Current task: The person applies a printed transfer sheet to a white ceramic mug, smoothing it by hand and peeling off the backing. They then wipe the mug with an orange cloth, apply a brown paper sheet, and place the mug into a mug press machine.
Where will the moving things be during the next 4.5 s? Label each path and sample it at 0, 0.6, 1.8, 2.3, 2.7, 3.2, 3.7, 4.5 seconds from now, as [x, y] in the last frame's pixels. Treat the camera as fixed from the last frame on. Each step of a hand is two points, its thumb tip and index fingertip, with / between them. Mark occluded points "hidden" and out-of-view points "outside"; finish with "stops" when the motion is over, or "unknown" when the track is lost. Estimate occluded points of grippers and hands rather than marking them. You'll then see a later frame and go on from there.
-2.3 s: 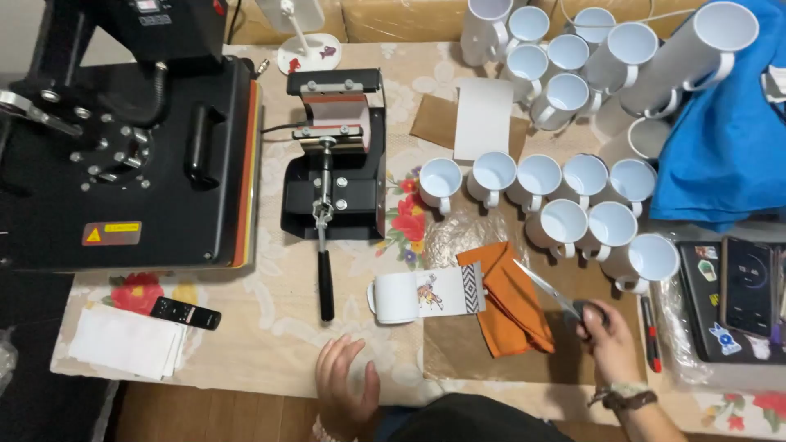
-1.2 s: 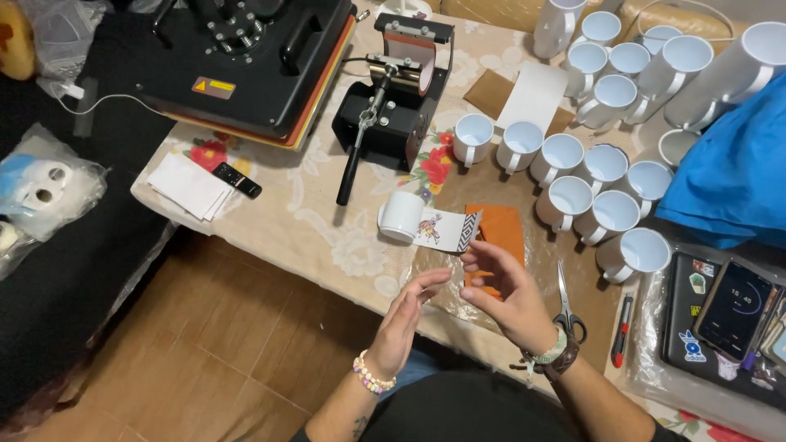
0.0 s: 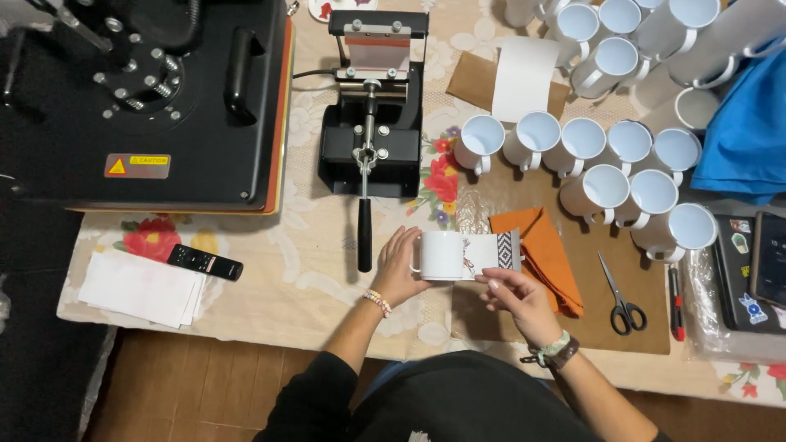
white ceramic mug: [440, 255] [473, 258] [474, 263] [473, 261] [473, 259] [474, 264] [474, 245] [481, 236]
printed transfer sheet: [489, 254] [494, 253] [496, 255] [498, 256] [498, 257] [492, 257] [486, 243] [487, 238]
left hand: [432, 287]/[421, 233] [464, 292]/[468, 235] [470, 299]/[472, 244] [468, 297]/[469, 243] [465, 296]/[466, 242] [466, 300]/[467, 245] [472, 278]/[470, 221] [474, 268]/[473, 213]
right hand: [492, 283]/[486, 269] [482, 280]/[480, 264] [479, 286]/[473, 271] [471, 284]/[465, 274] [475, 287]/[471, 270] [514, 248]/[498, 240] [483, 252]/[482, 234] [502, 225]/[501, 214]

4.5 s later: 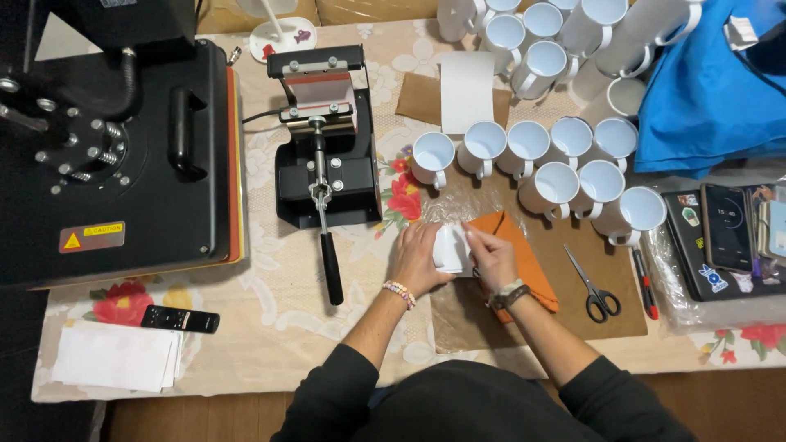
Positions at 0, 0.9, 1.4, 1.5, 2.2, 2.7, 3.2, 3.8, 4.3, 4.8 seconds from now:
right hand: [467, 235]/[465, 224] [445, 253]/[441, 233] [447, 244]/[445, 225] [446, 251]/[440, 231] [440, 249]/[434, 232] [443, 226]/[446, 222] [443, 229]/[450, 228] [452, 213]/[457, 211] [444, 234]/[446, 221] [463, 219]/[467, 210]

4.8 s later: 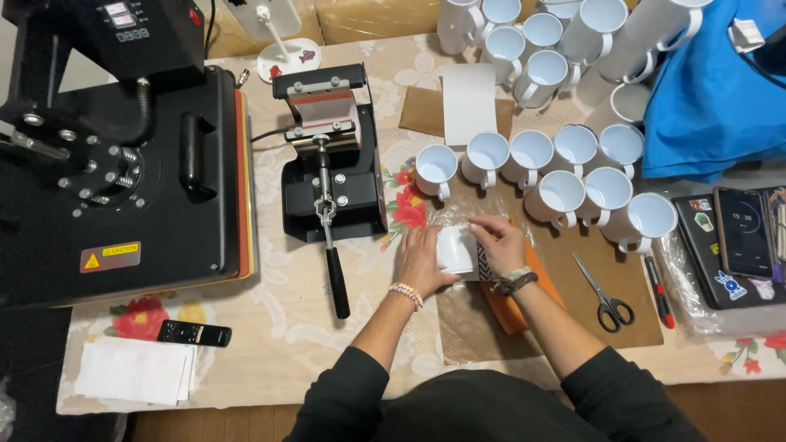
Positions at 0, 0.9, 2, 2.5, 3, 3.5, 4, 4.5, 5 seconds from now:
printed transfer sheet: [469, 255] [454, 249] [466, 253] [476, 255] [461, 252] [457, 249] [465, 254] [475, 254] [463, 254]
right hand: [469, 226]/[472, 216] [455, 248]/[450, 233] [470, 237]/[477, 211] [499, 208]/[510, 190] [451, 236]/[457, 202] [452, 256]/[444, 231] [464, 236]/[461, 213] [484, 215]/[496, 187] [463, 244]/[472, 212]

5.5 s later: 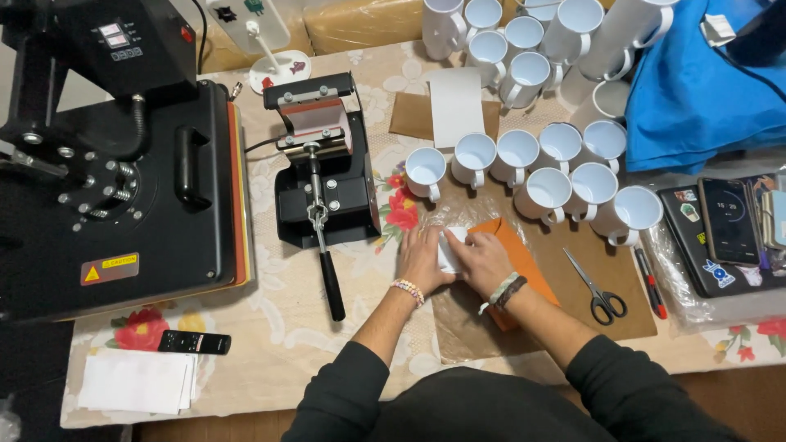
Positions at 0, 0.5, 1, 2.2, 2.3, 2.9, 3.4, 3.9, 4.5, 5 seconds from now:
white ceramic mug: [450, 249] [450, 251] [454, 255] [458, 282] [458, 282] [453, 283] [456, 284] [452, 286] [451, 281] [446, 278]
printed transfer sheet: [453, 249] [455, 251] [459, 255] [461, 276] [461, 275] [458, 276] [411, 248] [383, 258] [381, 256] [379, 249]
small strip of clear tape: hidden hidden [500, 242] [455, 292] [456, 292] [450, 300] [480, 308] [476, 295] [470, 300] [467, 301]
left hand: [453, 281]/[441, 231] [453, 283]/[439, 231] [456, 290]/[433, 218] [467, 321]/[445, 249] [475, 318]/[445, 249] [468, 316]/[432, 249] [483, 320]/[440, 256] [484, 312]/[436, 260] [479, 313]/[435, 257] [468, 307]/[431, 259]
right hand: [458, 255]/[446, 231] [459, 255]/[449, 232] [512, 255]/[514, 240] [497, 311]/[471, 305] [496, 311]/[466, 300] [487, 319]/[461, 298] [482, 316]/[483, 304] [474, 295]/[491, 300] [467, 298]/[489, 307] [465, 302]/[483, 311]

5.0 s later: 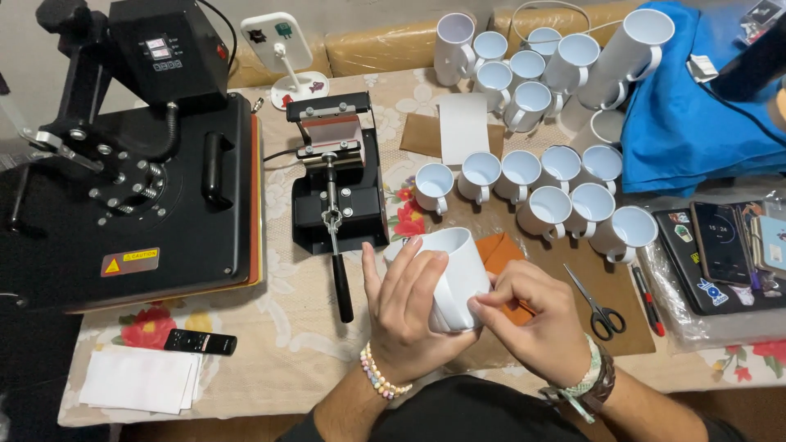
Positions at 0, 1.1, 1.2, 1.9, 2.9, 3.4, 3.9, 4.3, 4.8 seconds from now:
printed transfer sheet: [394, 250] [401, 251] [396, 245] hidden [387, 246] [383, 242] [380, 242] [397, 244] [388, 250]
small strip of clear tape: [474, 303] [486, 293] [504, 302] [474, 302] [490, 295] [486, 294] [492, 297] [480, 294] [476, 289]
left hand: [475, 309]/[442, 261] [484, 316]/[443, 266] [476, 313]/[436, 258] [477, 313]/[439, 260] [471, 308]/[434, 259] [468, 308]/[426, 255] [465, 304]/[425, 257] [477, 312]/[436, 265] [472, 314]/[431, 268]
right hand: [472, 304]/[489, 313] [500, 287]/[515, 297] [518, 295]/[536, 305] [472, 299]/[496, 311] [502, 290]/[517, 301] [499, 289]/[522, 300] [504, 288]/[522, 294] [481, 295]/[497, 303] [484, 281]/[497, 294]

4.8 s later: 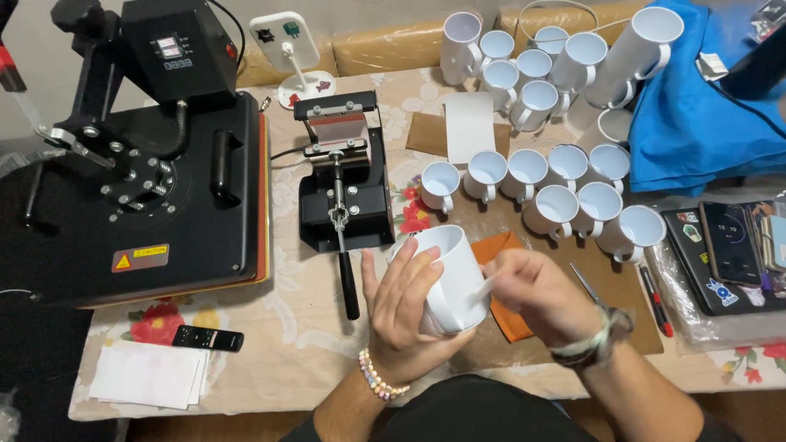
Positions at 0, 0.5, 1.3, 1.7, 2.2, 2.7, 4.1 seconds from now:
white ceramic mug: [452, 279] [448, 277] [445, 276] [456, 294] [470, 310] [459, 303] [396, 305]
small strip of clear tape: [483, 290] [487, 272] [458, 294] [543, 241] [492, 327] [556, 269] hidden
left hand: [479, 315]/[438, 268] [473, 310]/[428, 269] [462, 305]/[434, 261] [474, 339]/[432, 279] [481, 372]/[450, 291] [475, 353]/[442, 282] [422, 347]/[359, 282]
right hand: [491, 281]/[505, 295] [519, 262]/[527, 278] [456, 294]/[475, 302] [557, 237]/[555, 251] [497, 330]/[513, 331] [572, 258]/[582, 272] [505, 303]/[495, 280]

